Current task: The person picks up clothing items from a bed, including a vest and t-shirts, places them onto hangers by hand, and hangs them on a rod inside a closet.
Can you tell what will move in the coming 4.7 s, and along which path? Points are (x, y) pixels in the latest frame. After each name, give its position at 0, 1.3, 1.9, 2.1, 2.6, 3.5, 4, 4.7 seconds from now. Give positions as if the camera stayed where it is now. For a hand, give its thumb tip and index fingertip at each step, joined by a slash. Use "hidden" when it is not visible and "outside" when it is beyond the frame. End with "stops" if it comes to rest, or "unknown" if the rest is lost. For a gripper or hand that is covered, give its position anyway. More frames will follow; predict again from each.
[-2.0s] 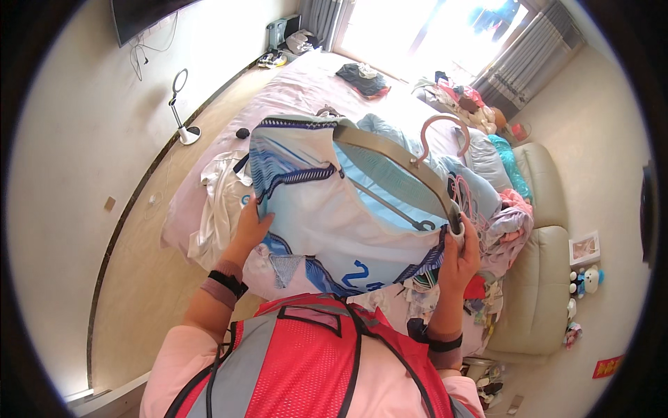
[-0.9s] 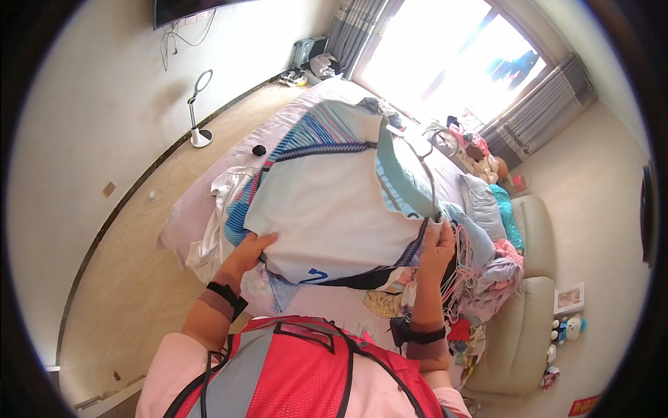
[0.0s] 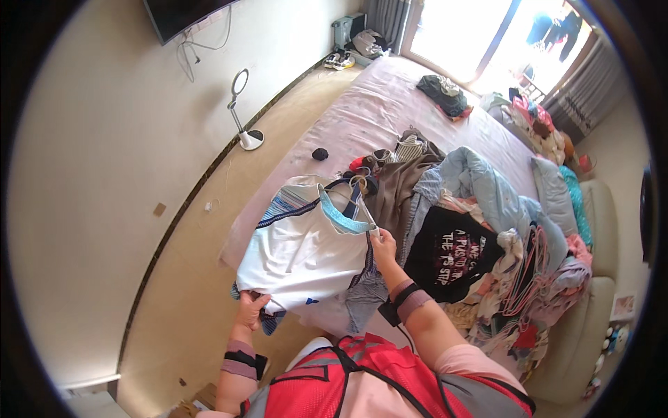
white and blue sports vest: (305, 251) (321, 236) (323, 241) stops
black printed sleeveless shirt: (451, 254) (451, 254) (451, 254) (451, 256) (480, 276) outside (494, 388) (523, 384)
left hand: (272, 300)/(259, 282) (278, 297)/(275, 286) (301, 294)/(300, 282) (309, 296)/(308, 284) (358, 298)/(357, 284) (494, 352)/(514, 332) (436, 319)/(448, 308) (538, 302)/(546, 301)
right hand: (372, 236)/(375, 230) (366, 226)/(372, 222) (455, 283)/(467, 281) (440, 281)/(450, 279) (472, 310)/(474, 308) (498, 377)/(499, 377) (514, 384)/(516, 384) (524, 350)/(532, 346)

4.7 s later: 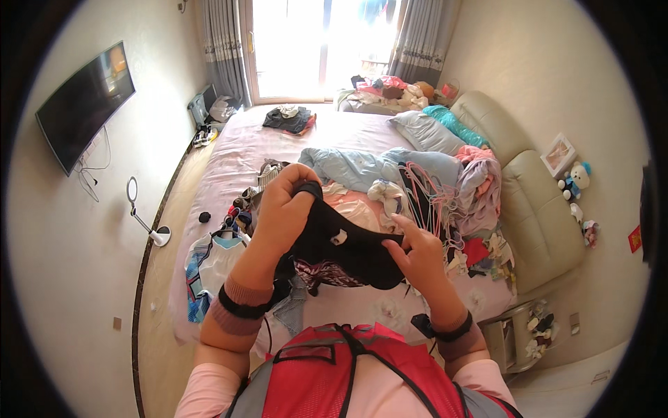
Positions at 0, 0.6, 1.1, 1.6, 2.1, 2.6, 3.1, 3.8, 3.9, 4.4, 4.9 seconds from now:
black printed sleeveless shirt: (339, 251) (359, 265) (373, 273) (367, 276) (363, 275) (366, 271) (360, 253) (324, 266) (327, 269) stops
pale pink hanger: hidden hidden hidden (433, 219) (423, 215) (430, 211) (437, 204) (376, 235) (374, 237) (366, 239) (361, 222)
left hand: (311, 191)/(316, 185) (289, 215)/(290, 210) (311, 245)/(314, 245) (327, 253)/(331, 254) (324, 268)/(327, 269) (325, 261)/(328, 263) (317, 218)/(322, 218) (304, 211)/(300, 200) (323, 220)/(317, 203) (325, 231)/(324, 220) (318, 221)/(318, 215)
right hand: (389, 242)/(396, 235) (405, 237)/(406, 227) (392, 251)/(391, 241) (417, 249)/(418, 248) (409, 243)/(415, 239) (424, 236)/(425, 233) (450, 234)/(446, 232) (435, 255)/(432, 253) (422, 255)/(418, 252) (418, 250)/(416, 242) (350, 278)/(351, 267)

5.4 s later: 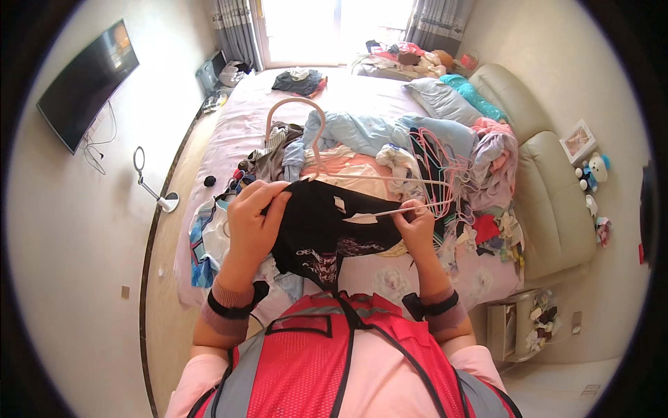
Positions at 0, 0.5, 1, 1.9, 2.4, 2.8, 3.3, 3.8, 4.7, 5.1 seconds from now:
pale pink hanger: (322, 188) (314, 192) (325, 195) (313, 196) (358, 181) (377, 179) (379, 193) (367, 198) (336, 215) (322, 200)
left hand: (284, 193)/(283, 186) (281, 204)/(279, 197) (286, 205)/(286, 198) (280, 201)/(280, 195) (245, 198)/(247, 192) (247, 202)/(248, 193) (229, 192)/(239, 199) (263, 212)/(263, 210) (287, 216)/(282, 208) (268, 206)/(261, 200)
right hand: (394, 211)/(398, 214) (428, 206)/(427, 198) (416, 210)/(411, 203) (386, 202)/(384, 195) (412, 191)/(409, 184) (425, 192)/(423, 186) (425, 201)/(422, 197) (419, 203)/(417, 199) (395, 214)/(393, 212) (404, 215)/(404, 203)

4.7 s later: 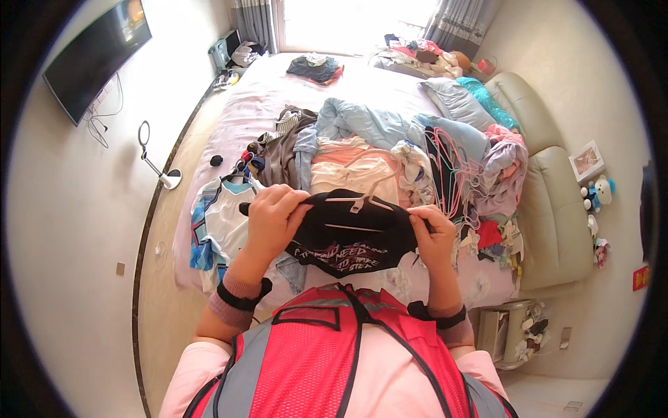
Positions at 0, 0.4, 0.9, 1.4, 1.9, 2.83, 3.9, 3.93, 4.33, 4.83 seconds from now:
black printed sleeveless shirt: (350, 235) (345, 233) (338, 237) (343, 232) (343, 196) (276, 211) (223, 224) (224, 223) (228, 225) (229, 228)
pale pink hanger: (358, 209) (351, 193) (349, 204) (366, 200) (407, 159) (297, 140) (231, 172) (233, 172) (237, 174) (241, 175)
left hand: (308, 206)/(304, 197) (290, 194)/(283, 187) (297, 201)/(287, 195) (304, 213)/(279, 182) (302, 237)/(289, 208) (255, 285)/(246, 268) (203, 279)/(191, 267) (203, 277)/(191, 265) (213, 283)/(204, 272) (222, 282)/(217, 270)
right hand: (415, 214)/(414, 212) (425, 217)/(427, 205) (432, 217)/(430, 212) (437, 218)/(436, 214) (468, 201)/(466, 196) (384, 166)/(381, 166) (273, 193)/(272, 196) (274, 192)/(273, 196) (273, 197)/(276, 198) (300, 207)/(302, 208)

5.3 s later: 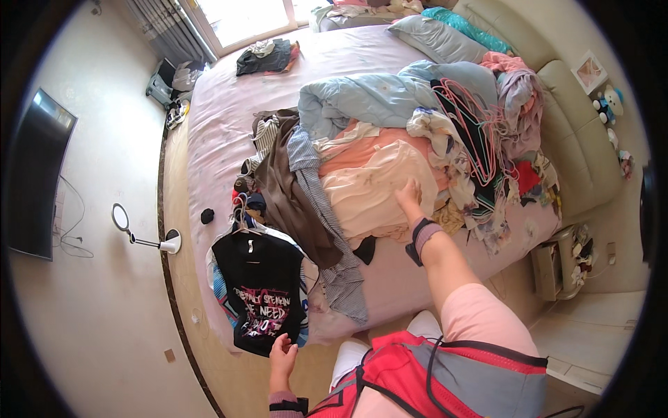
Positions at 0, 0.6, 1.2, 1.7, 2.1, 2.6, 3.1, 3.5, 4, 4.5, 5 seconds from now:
pale peach t-shirt: (378, 193) (368, 204) (492, 218) hidden outside outside (520, 410) (549, 406) (557, 352) (519, 286) (491, 256)
teal hanger: hidden hidden hidden hidden hidden hidden hidden hidden hidden (518, 148) (485, 146)
left hand: (296, 345)/(287, 333) (323, 335)/(313, 323) (355, 292)/(344, 276) (420, 284)/(412, 244) (421, 296)/(414, 286) (440, 299)/(436, 294) (411, 292)/(410, 286) (373, 295)/(380, 285) (393, 302)/(405, 296) (428, 258)/(423, 262) (425, 261)/(422, 268)
right hand: (399, 190)/(410, 178) (390, 219)/(391, 208) (483, 183)/(483, 172) (492, 294)/(483, 277) (480, 301)/(471, 284) (467, 292)/(473, 262) (479, 279)/(473, 271) (526, 254)/(524, 247) (510, 255)/(506, 249) (485, 218)/(481, 214) (476, 194)/(476, 190)

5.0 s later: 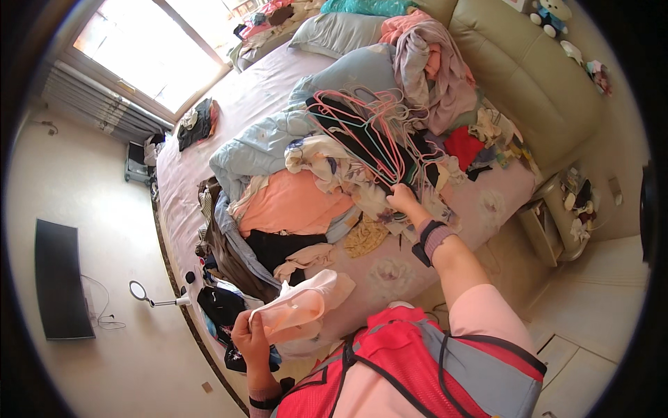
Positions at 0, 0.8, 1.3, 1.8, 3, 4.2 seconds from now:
pale peach t-shirt: (301, 308) (300, 308) (249, 320) (227, 350) (240, 362) (260, 353)
teal hanger: (374, 146) (351, 158) (306, 217) (279, 277) (200, 363) (215, 345)
left hand: (256, 313)/(260, 316) (250, 320)/(257, 323) (196, 314)/(203, 303) (191, 333)/(187, 324) (189, 357)/(184, 355) (205, 355)/(200, 352)
right hand: (387, 198)/(391, 190) (368, 173)/(369, 172) (383, 218)/(376, 216) (358, 273)/(356, 268) (284, 332)/(279, 323) (312, 270)/(295, 268)

